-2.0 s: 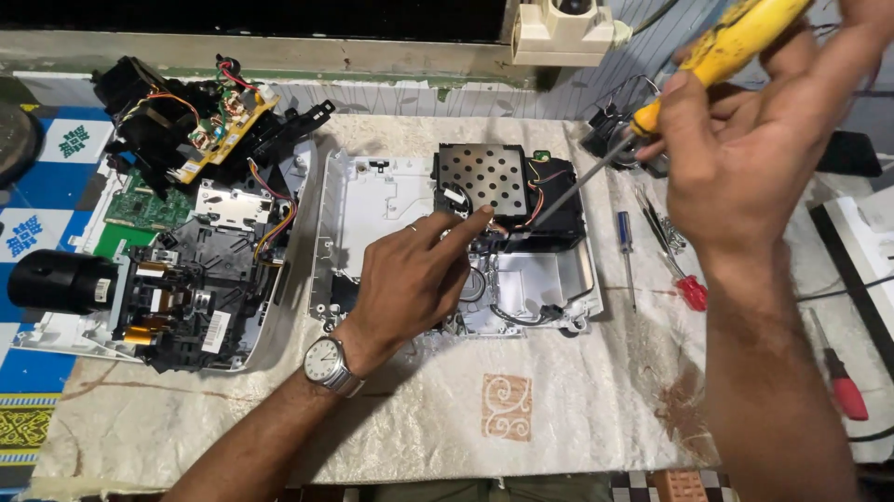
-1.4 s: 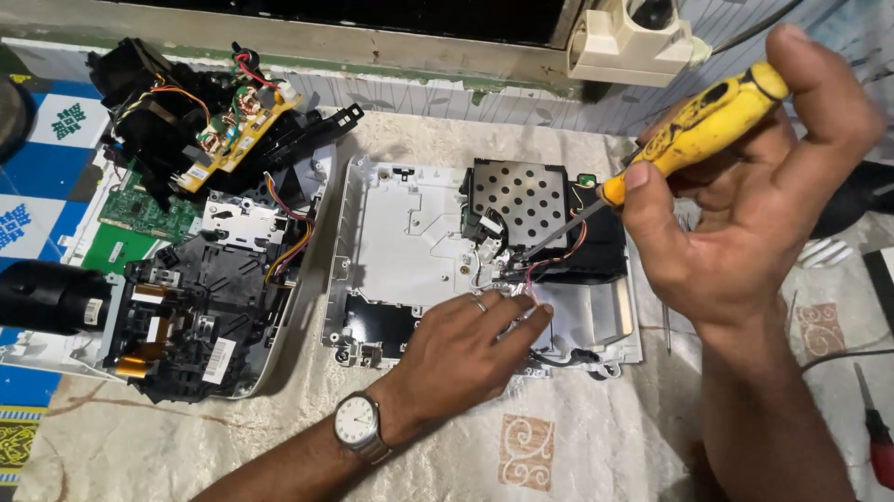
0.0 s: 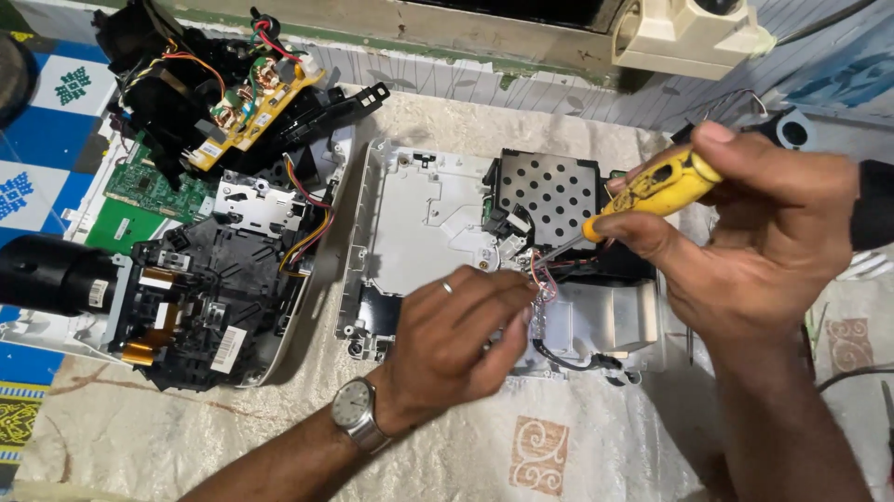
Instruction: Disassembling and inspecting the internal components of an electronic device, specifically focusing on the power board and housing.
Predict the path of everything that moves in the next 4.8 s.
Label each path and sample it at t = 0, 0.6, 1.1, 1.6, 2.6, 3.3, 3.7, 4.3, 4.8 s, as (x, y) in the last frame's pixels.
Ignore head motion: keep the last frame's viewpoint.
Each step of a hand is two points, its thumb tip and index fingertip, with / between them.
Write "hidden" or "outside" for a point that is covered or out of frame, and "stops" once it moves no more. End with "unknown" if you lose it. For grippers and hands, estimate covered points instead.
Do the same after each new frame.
yellow-handled screwdriver: (631, 206) (641, 225) (639, 228) (633, 228) (639, 235) (635, 232) (649, 233) (812, 188) (782, 249)
left hand: (522, 313)/(532, 304) (590, 275)/(596, 224) (580, 264)/(580, 240) (577, 264)/(570, 251) (585, 267)/(564, 254) (577, 269)/(559, 258) (577, 272)/(563, 253) (521, 256)/(543, 219) (502, 244)/(539, 226)
right hand: (611, 227)/(723, 148) (654, 203)/(657, 142) (679, 218)/(676, 138) (620, 252)/(670, 151) (649, 242)/(680, 146) (651, 233)/(684, 143) (673, 238)/(723, 140) outside (827, 233)/outside

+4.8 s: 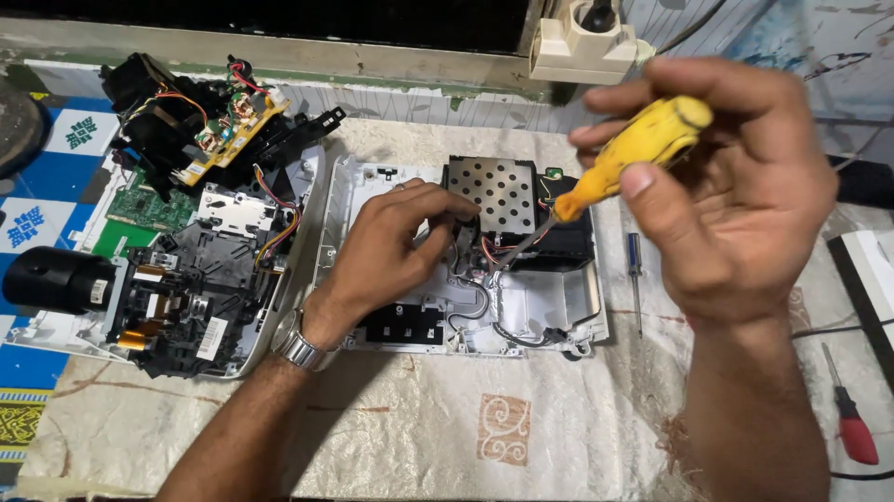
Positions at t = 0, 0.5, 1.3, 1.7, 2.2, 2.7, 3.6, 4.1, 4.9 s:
yellow-handled screwdriver: (603, 177) (512, 214) (572, 205) (778, 196) outside outside (635, 251) (675, 321) (609, 382)
white projector housing with perforated power board shield: (461, 259) (461, 259) (461, 259) (461, 259) (461, 259) (461, 259) (467, 262) (472, 271) (490, 254)
left hand: (443, 225)/(474, 208) (442, 223)/(469, 212) (466, 246)/(495, 237) (577, 308)/(582, 285) (662, 278)/(670, 285) (686, 272)/(683, 276) (422, 402)/(391, 351) (400, 354)/(363, 304) (436, 202)/(412, 194)
right hand: (627, 160)/(663, 83) (505, 212)/(506, 159) (576, 191)/(589, 135) (833, 171)/outside outside outside (569, 178)/(583, 170) (608, 222)/(608, 262) (581, 367)/(571, 365)

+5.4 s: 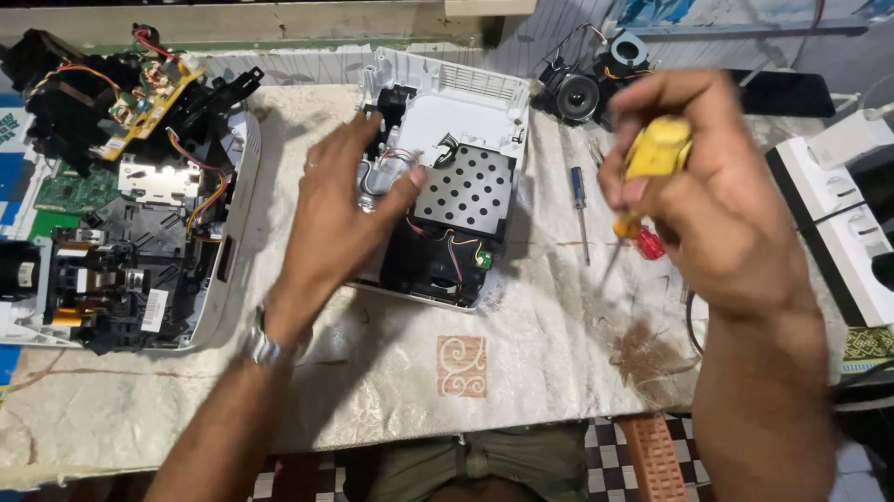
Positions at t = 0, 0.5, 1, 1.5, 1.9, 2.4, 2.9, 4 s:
yellow-handled screwdriver: (644, 188) (589, 169) (537, 177) (520, 183) (501, 188) (503, 190) (517, 190) (622, 156)
white projector housing with perforated power board shield: (433, 184) (421, 182) (418, 176) stops
left hand: (417, 173)/(377, 115) (489, 313)/(444, 199) (467, 261)/(475, 216) (494, 247)/(492, 235) (493, 242)/(500, 228) (499, 239)/(489, 236) (505, 242)/(483, 236) (494, 245)/(503, 225)
right hand: (633, 193)/(621, 112) (598, 150)/(627, 92) (524, 178)/(543, 127) (491, 195)/(510, 141) (503, 212)/(487, 132) (538, 183)/(496, 155) (498, 239)/(507, 193) (567, 214)/(576, 153)

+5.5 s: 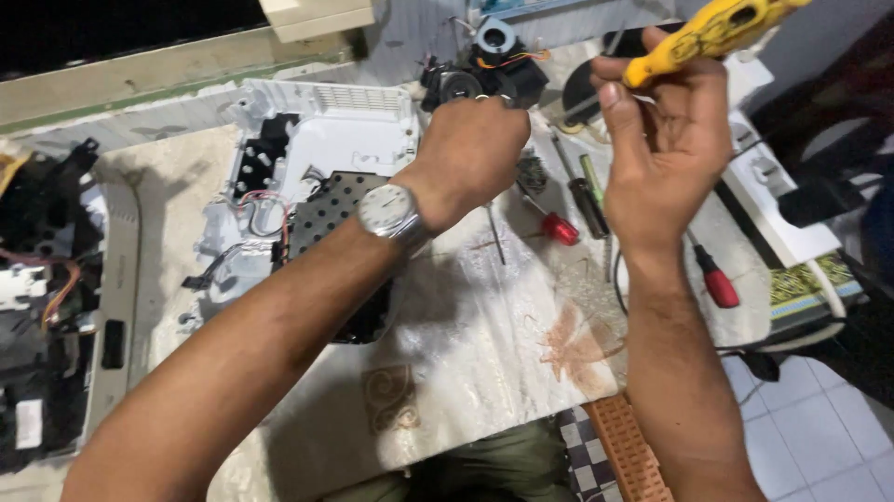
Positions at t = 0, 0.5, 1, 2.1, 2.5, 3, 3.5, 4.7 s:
yellow-handled screwdriver: (670, 59) (421, 166) (395, 195) (367, 174) stops
white projector housing with perforated power board shield: (310, 209) (307, 215) (309, 213) (340, 205) (311, 210) (301, 244) (319, 285) (302, 310)
left hand: (496, 151)/(504, 150) (249, 234)/(257, 216) (194, 248)/(203, 221) (216, 223)/(208, 210) (195, 245)/(179, 217) (204, 340)/(167, 304) (285, 418)/(253, 371) (328, 463)/(344, 423)
right hand: (612, 83)/(652, 42) (452, 190)/(456, 159) (439, 220)/(435, 189) (406, 224)/(408, 218) (324, 206)/(378, 204) (351, 248)/(387, 210) (357, 236)/(374, 173) (307, 233)/(279, 200)

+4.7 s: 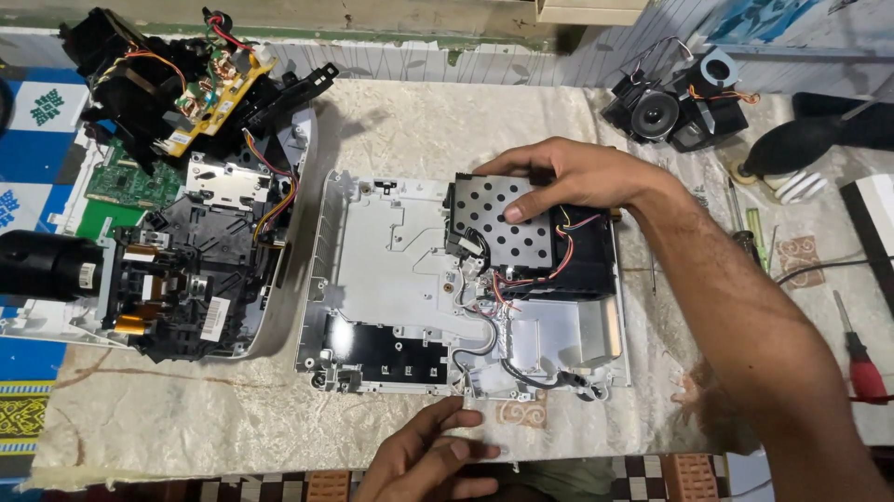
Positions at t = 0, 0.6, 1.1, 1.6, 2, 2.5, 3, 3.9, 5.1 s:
black plastic duct with wires and small green board: (584, 254) (585, 246) (583, 247) (582, 246) (586, 247) (591, 263) (590, 263) (581, 293) (580, 295)
left hand: (461, 441)/(464, 404) (486, 323)/(485, 259) (479, 296)/(498, 264) (457, 292)/(503, 254) (464, 295)/(501, 253) (458, 320)/(500, 278) (480, 366)/(519, 338) (508, 333)/(504, 315) (492, 322)/(499, 301)
right hand: (512, 216)/(475, 175) (590, 208)/(583, 180) (575, 308)/(564, 184) (576, 307)/(560, 193) (589, 313)/(571, 186) (590, 339)/(581, 218) (586, 338)/(585, 224) (552, 363)/(607, 245) (714, 220)/(715, 211)

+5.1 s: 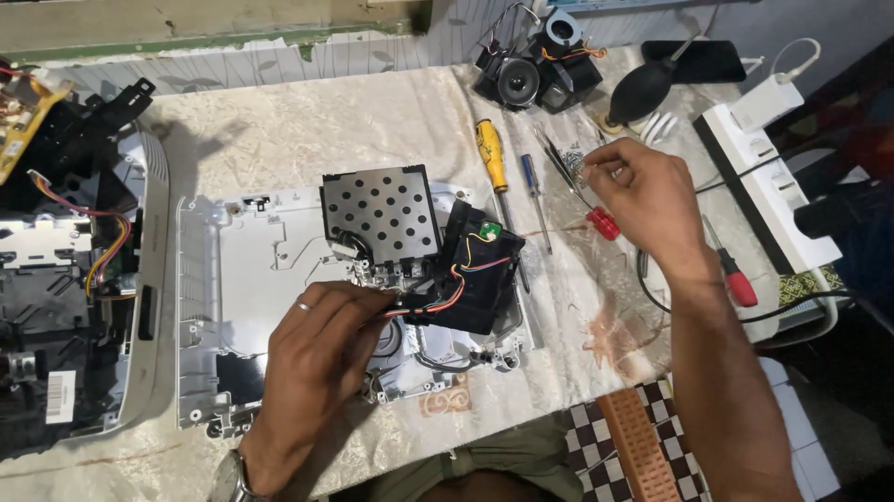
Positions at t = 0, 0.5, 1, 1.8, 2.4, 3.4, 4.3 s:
yellow-handled screwdriver: (497, 179) (491, 169) (575, 120) (493, 165) (490, 173) stops
black plastic duct with wires and small green board: (471, 272) (467, 271) (466, 273) (475, 269) (471, 273) (462, 247) (465, 238)
small screwdriver with translucent red handle: (599, 219) (599, 219) (599, 219) (601, 215) (602, 213) (417, 314) (383, 332)
right hand: (587, 173)/(587, 164) (492, 197)/(508, 178) (583, 147)/(582, 125) (493, 178)/(511, 168) (585, 222)/(599, 206) (429, 329)/(424, 288) (383, 337)/(398, 312)

